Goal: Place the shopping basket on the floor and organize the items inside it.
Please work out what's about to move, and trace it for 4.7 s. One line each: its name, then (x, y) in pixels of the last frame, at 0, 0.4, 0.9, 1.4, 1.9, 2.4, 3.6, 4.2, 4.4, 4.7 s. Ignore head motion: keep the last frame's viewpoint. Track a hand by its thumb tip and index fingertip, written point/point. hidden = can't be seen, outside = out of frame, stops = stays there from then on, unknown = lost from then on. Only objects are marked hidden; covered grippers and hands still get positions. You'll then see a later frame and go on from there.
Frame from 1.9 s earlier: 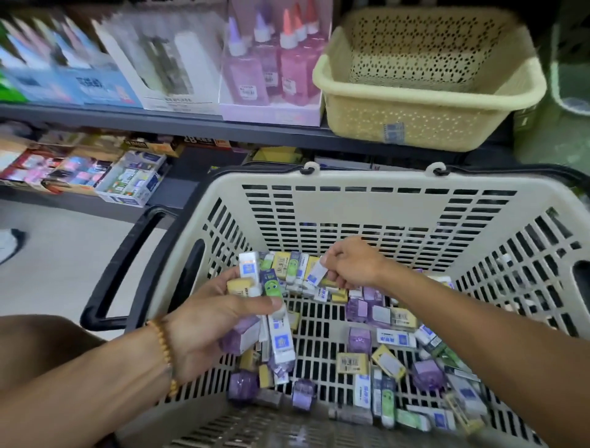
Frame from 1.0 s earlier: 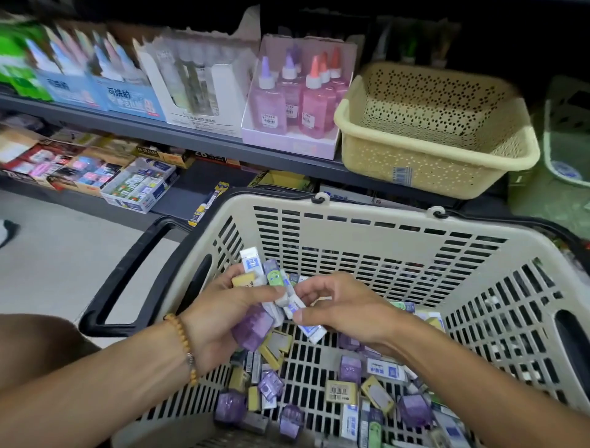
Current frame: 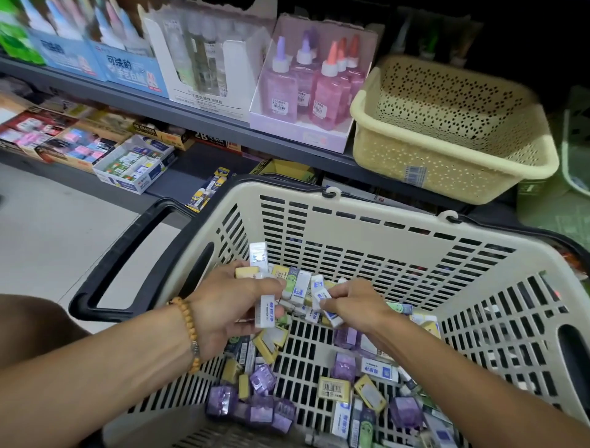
handful of erasers and sharpeners: (260, 286) (266, 294) (275, 306) (277, 305) (282, 309) (289, 305) hidden hidden hidden hidden
white and blue eraser: (323, 297) (313, 289) (313, 289) (313, 289) (313, 289) (313, 289) hidden hidden hidden hidden
white and blue eraser: hidden (341, 294) (321, 287) (326, 288) stops
white and blue eraser: hidden hidden hidden hidden hidden (358, 299) (344, 286) stops
yellow eraser with barcode: (246, 272) (256, 278) (265, 286) (266, 285) (273, 290) (281, 283) (253, 310) (312, 308) (401, 310) (443, 293)
left hand: (288, 286)/(277, 276) (295, 298)/(289, 288) (301, 311)/(299, 298) (301, 311)/(299, 298) (307, 317)/(307, 305) (311, 310)/(302, 298) (260, 323)/(260, 313) (312, 330)/(305, 314) (358, 371)/(359, 347) (405, 410)/(423, 353)
right hand: (321, 305)/(321, 312) (334, 286)/(333, 289) (313, 296)/(323, 282) (319, 295)/(326, 285) (331, 271)/(335, 291) (359, 291)/(368, 306) (264, 275)/(265, 277) (311, 296)/(310, 294) (400, 298)/(403, 302) (447, 283)/(450, 285)

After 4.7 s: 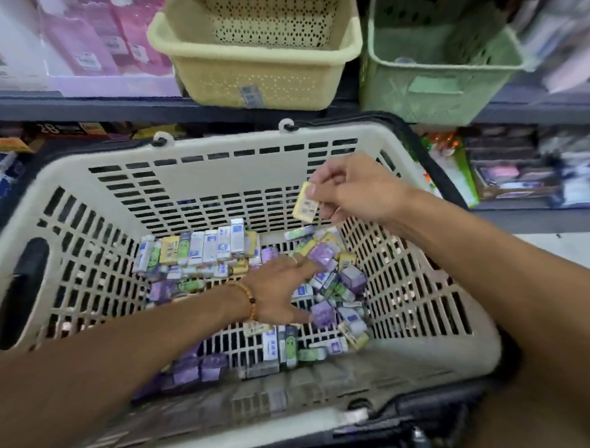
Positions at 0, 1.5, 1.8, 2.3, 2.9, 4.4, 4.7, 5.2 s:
yellow eraser with barcode: (306, 202) (297, 187) (259, 212) (159, 248) hidden (173, 241) stops
handful of yellow erasers: hidden (279, 273) (175, 277) (86, 300) (98, 284) (114, 268) (129, 273) (122, 267)
white and blue eraser: hidden hidden hidden hidden hidden (108, 231) (131, 231) (212, 247)
left hand: (316, 315)/(325, 263) (286, 236)/(298, 253) (175, 234)/(203, 249) (71, 246)/(100, 271) (86, 227)/(114, 247) (112, 231)/(131, 234) (142, 235)/(152, 239) (126, 246)/(146, 246)
right hand: (305, 191)/(310, 193) (298, 174)/(300, 176) (259, 201)/(262, 202) (172, 237)/(162, 250) (72, 275)/(94, 246) (195, 243)/(198, 245) (165, 203)/(170, 233) (218, 238)/(219, 246)

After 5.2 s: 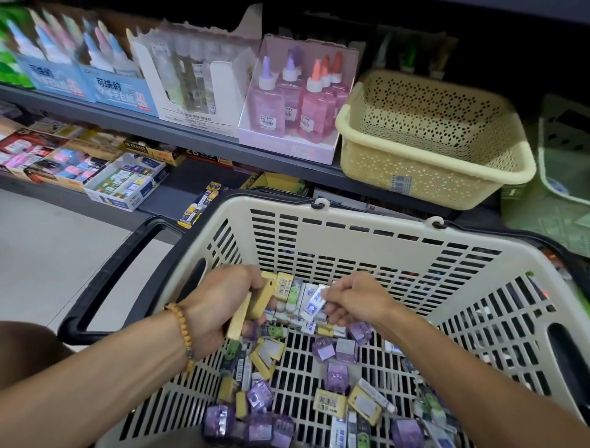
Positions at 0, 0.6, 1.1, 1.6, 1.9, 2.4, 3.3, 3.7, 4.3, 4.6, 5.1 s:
handful of yellow erasers: (251, 303) (270, 316) hidden hidden hidden hidden hidden hidden hidden hidden hidden
white and blue eraser: (314, 303) (309, 299) (305, 296) stops
yellow eraser: (263, 296) (297, 297) (318, 298) (323, 298) stops
yellow eraser: hidden hidden (294, 299) (297, 305) (344, 340) (345, 343) (346, 348) (348, 350) (353, 345) (356, 338) (379, 310)
handful of yellow and white erasers: hidden hidden hidden hidden hidden hidden hidden (276, 418) (268, 422) (275, 425) (284, 361)
left hand: (261, 286)/(273, 289) (305, 277)/(304, 291) (285, 298)/(297, 281) (294, 290)/(301, 279) (280, 362)/(297, 351) (229, 402)/(277, 372) unknown
right hand: (322, 296)/(322, 305) (300, 277)/(293, 300) (333, 289)/(327, 300) (300, 302)/(299, 311) (348, 334)/(350, 347) (353, 330)/(364, 336) (350, 339)/(363, 344) (349, 342)/(361, 346) (354, 337)/(367, 342) (359, 325)/(372, 332) (381, 292)/(380, 301)

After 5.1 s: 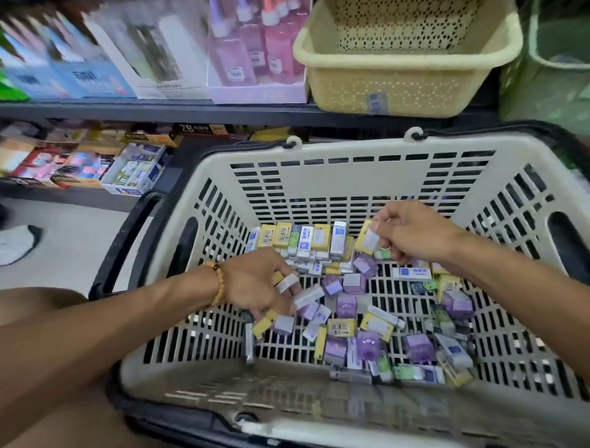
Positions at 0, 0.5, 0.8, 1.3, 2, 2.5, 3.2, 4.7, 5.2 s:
yellow eraser: (369, 237) (279, 232) (253, 235) stops
handful of yellow and white erasers: (284, 296) (248, 286) (246, 274) (232, 264) (221, 220) (244, 246) hidden hidden hidden
white and blue eraser: hidden hidden hidden (220, 241) (220, 214) (252, 242) (293, 230) stops
yellow eraser with barcode: hidden hidden hidden hidden hidden hidden (253, 246) (344, 254) (344, 259)
left hand: (293, 314)/(301, 302) (268, 290)/(265, 280) (264, 278)/(261, 268) (252, 257)/(249, 246) (249, 219)/(238, 211) (255, 238)/(253, 239) (267, 263)/(269, 240) (249, 331)/(279, 295) (240, 339)/(264, 336)
right hand: (372, 221)/(372, 230) (281, 220)/(286, 234) (263, 217)/(263, 230) (266, 216)/(276, 230) (256, 242)/(251, 226) (292, 217)/(286, 217) (309, 230)/(301, 235) (345, 236)/(349, 248) (347, 235)/(350, 249)

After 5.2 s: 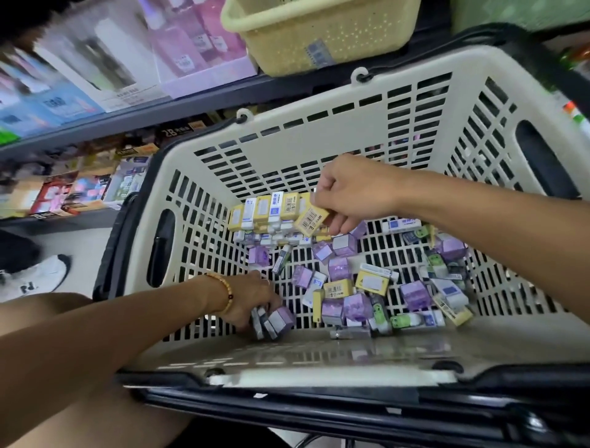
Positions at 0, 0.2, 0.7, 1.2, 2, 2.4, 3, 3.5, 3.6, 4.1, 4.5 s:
yellow eraser with barcode: (312, 219) (315, 221) (343, 190) (311, 202) stops
green and navy eraser: hidden hidden (275, 267) (253, 220) (308, 189) (328, 206) hidden hidden hidden hidden (325, 207)
white and blue eraser: hidden hidden hidden (264, 247) (275, 219) (271, 209) (259, 203) (244, 215) (236, 216) stops
green and navy eraser: hidden hidden hidden hidden hidden hidden hidden (212, 267) (210, 266) (254, 220) (387, 128)
right hand: (313, 195)/(321, 209) (313, 195)/(321, 213) (345, 166)/(347, 182) (309, 186)/(305, 193) (305, 179)/(306, 187) (325, 201)/(325, 203) (259, 206)/(264, 219) (241, 204)/(241, 210) (240, 209)/(240, 209) (259, 222)/(255, 221) (391, 133)/(396, 135)

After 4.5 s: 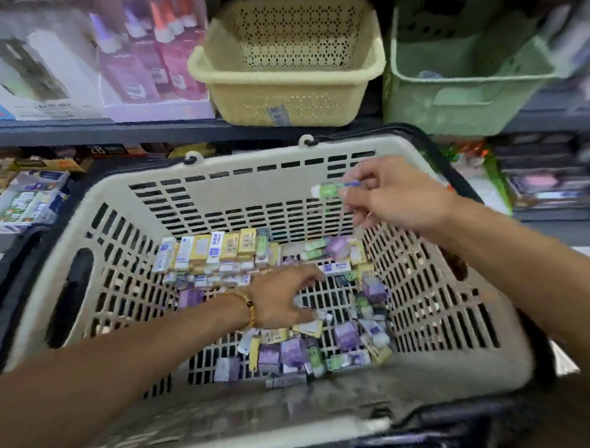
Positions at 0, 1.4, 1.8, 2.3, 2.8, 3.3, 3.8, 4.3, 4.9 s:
green and navy eraser: (334, 190) (353, 169) (351, 173) (349, 166) (344, 165) (340, 171) (341, 169) (334, 178) (221, 240)
handful of mixed erasers: hidden hidden (385, 355) (378, 344) (390, 332) (383, 335) (383, 331) (369, 306) (168, 278)
left hand: (321, 312)/(324, 275) (357, 307)/(381, 282) (382, 388)/(406, 352) (366, 370)/(388, 346) (394, 364)/(406, 334) (384, 360)/(393, 331) (389, 356)/(384, 325) (372, 333)/(378, 319) (185, 293)/(185, 273)
right hand: (337, 195)/(341, 198) (358, 168)/(358, 167) (355, 173)/(355, 171) (352, 166)/(350, 162) (350, 164)/(346, 159) (345, 170)/(342, 168) (346, 169)/(342, 166) (336, 180)/(339, 181) (221, 224)/(226, 238)

